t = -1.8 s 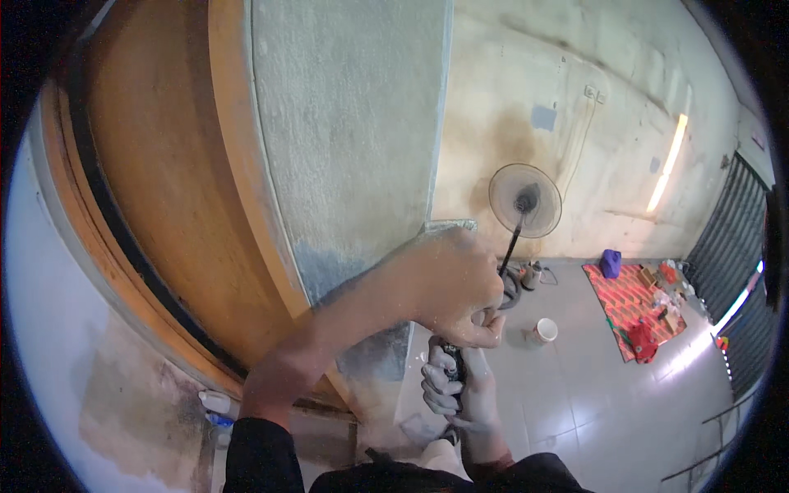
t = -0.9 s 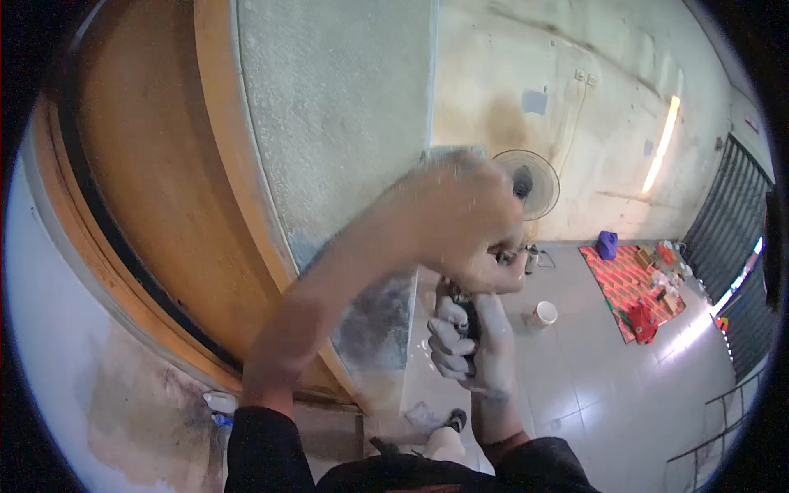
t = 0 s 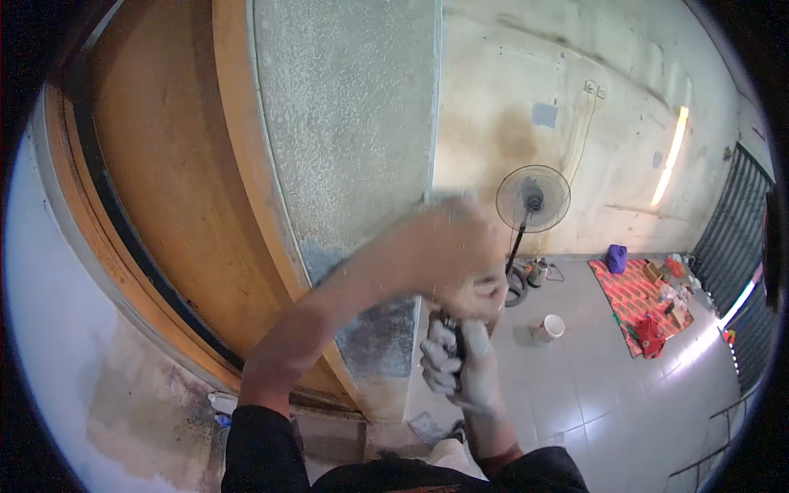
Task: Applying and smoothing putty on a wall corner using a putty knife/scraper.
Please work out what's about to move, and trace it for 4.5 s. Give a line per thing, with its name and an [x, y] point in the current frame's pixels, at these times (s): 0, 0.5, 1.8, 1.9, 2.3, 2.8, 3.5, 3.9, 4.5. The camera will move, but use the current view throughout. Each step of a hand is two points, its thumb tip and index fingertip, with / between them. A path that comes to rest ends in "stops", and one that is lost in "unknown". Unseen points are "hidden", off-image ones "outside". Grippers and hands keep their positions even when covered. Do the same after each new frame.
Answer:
metal putty knife with black handle: [450, 320] [440, 328] [447, 312] [442, 332] [442, 355] [428, 345] [424, 342] [428, 332] [416, 360]
left hand: [493, 295]/[465, 273] [479, 300]/[457, 279] [489, 284]/[458, 267] [480, 308]/[455, 292] [471, 325]/[454, 312] [467, 321]/[445, 308] [461, 311]/[436, 297] [458, 302]/[439, 284] [448, 336]/[429, 320]
right hand: [463, 302]/[451, 344] [454, 307]/[441, 348] [457, 298]/[447, 338] [458, 315]/[444, 354] [457, 354]/[441, 387] [444, 345]/[427, 383] [441, 339]/[421, 377] [445, 334]/[428, 376] [431, 359]/[413, 394]

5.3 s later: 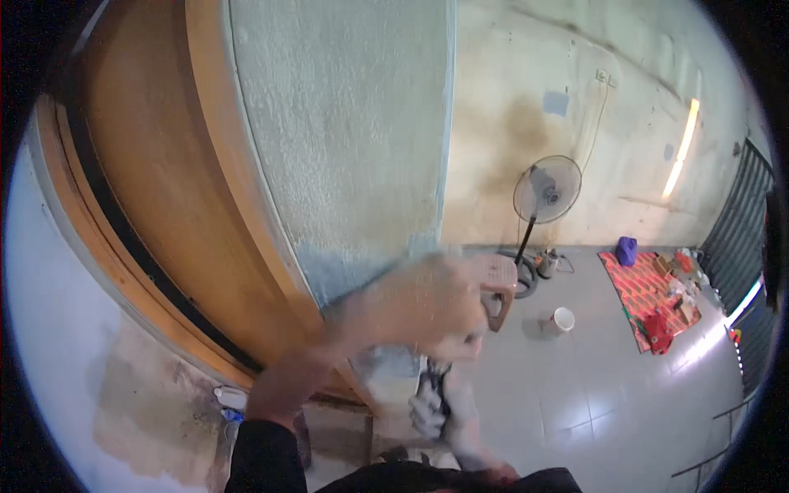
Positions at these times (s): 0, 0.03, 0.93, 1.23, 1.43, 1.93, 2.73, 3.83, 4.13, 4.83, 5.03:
metal putty knife with black handle: [436, 367] [437, 360] [410, 387] [389, 384] [408, 410] [429, 405] [404, 360] [398, 418] [404, 385] [386, 343] [387, 349]
left hand: [467, 338]/[455, 322] [468, 334]/[456, 317] [406, 392]/[410, 383] [395, 372]/[416, 381] [407, 397]/[436, 413] [421, 380]/[453, 396] [374, 396]/[394, 400] [399, 415]/[398, 423] [402, 396]/[417, 395] [357, 332]/[398, 362] [362, 337]/[395, 371]
right hand: [455, 364]/[435, 403] [457, 357]/[436, 397] [425, 421]/[429, 415] [462, 405]/[453, 407] [502, 427]/[495, 436] [452, 416]/[434, 427] [407, 381]/[408, 382] [414, 433]/[417, 438] [416, 422]/[409, 435] [417, 394]/[412, 420] [415, 396]/[407, 421]

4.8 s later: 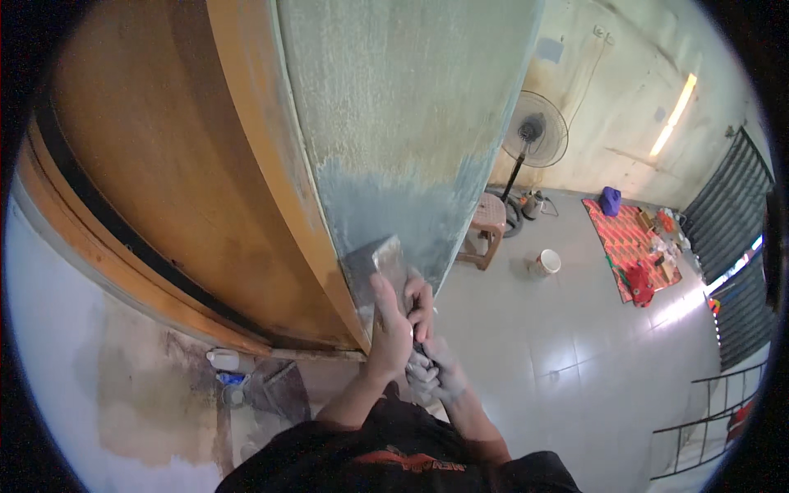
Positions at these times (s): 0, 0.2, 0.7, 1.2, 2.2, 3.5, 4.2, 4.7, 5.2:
metal putty knife with black handle: [397, 281] [397, 288] [390, 292] [398, 317] [400, 367] [416, 314] [397, 307] [405, 294] [415, 304]
left hand: [371, 271]/[412, 301] [377, 276]/[409, 311] [371, 286]/[406, 314] [369, 294]/[418, 317] [336, 362]/[392, 314] [404, 291]/[410, 294] [385, 286]/[399, 294] [389, 264]/[401, 278] [407, 273]/[421, 281]
right hand: [430, 335]/[425, 363] [426, 337]/[419, 364] [425, 350]/[413, 363] [423, 347]/[419, 373] [433, 399]/[431, 416] [416, 325]/[410, 301] [402, 319]/[397, 289] [412, 303]/[394, 296] [427, 309]/[413, 302]

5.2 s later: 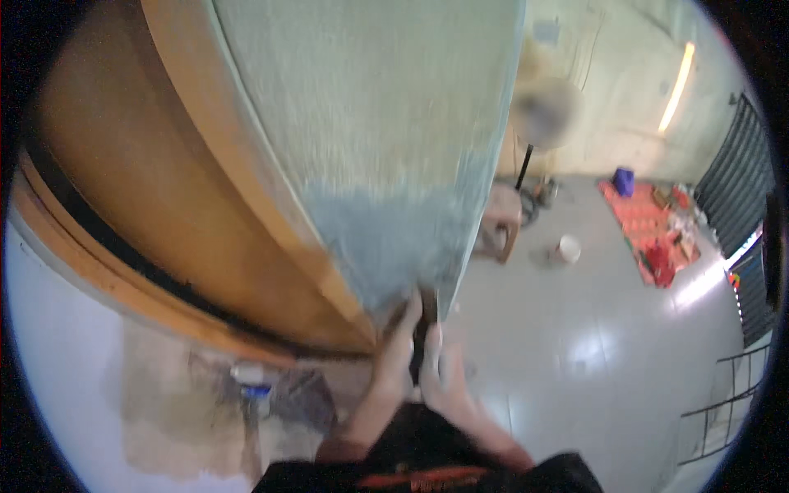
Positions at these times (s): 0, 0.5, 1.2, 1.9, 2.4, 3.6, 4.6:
metal putty knife with black handle: [424, 323] [456, 370] [429, 328] [440, 309] [451, 305] [461, 336] [496, 411]
left hand: [413, 291]/[430, 296] [440, 341]/[437, 323] [418, 310]/[417, 306] [428, 294]/[442, 306] [436, 289]/[454, 301] [450, 307]/[457, 322] [481, 396]/[468, 388]
right hand: [436, 329]/[422, 320] [479, 355]/[448, 386] [436, 331]/[415, 311] [431, 330]/[425, 294] [441, 321]/[439, 291] [461, 331]/[446, 351] [503, 396]/[491, 433]

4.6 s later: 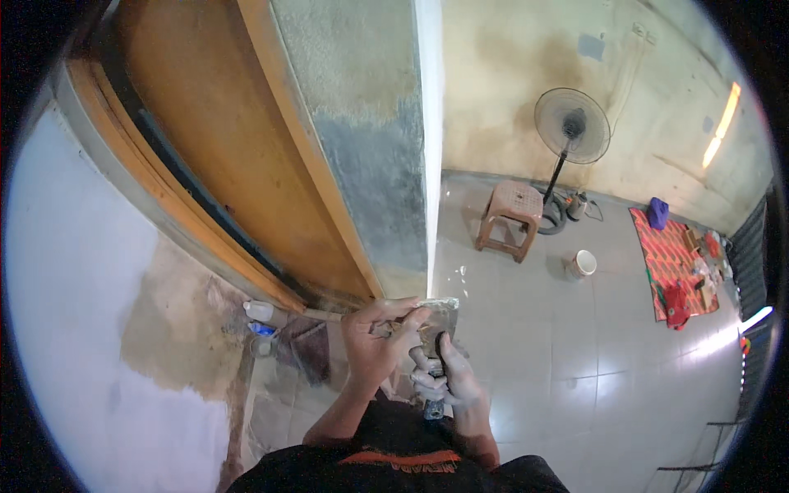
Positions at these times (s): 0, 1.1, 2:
metal putty knife with black handle: [435, 339] [412, 267] [395, 253]
left hand: [422, 312]/[413, 301] [405, 231]/[425, 251] [388, 230]/[409, 254]
right hand: [448, 330]/[428, 366] [403, 271]/[424, 261] [379, 289]/[410, 252]

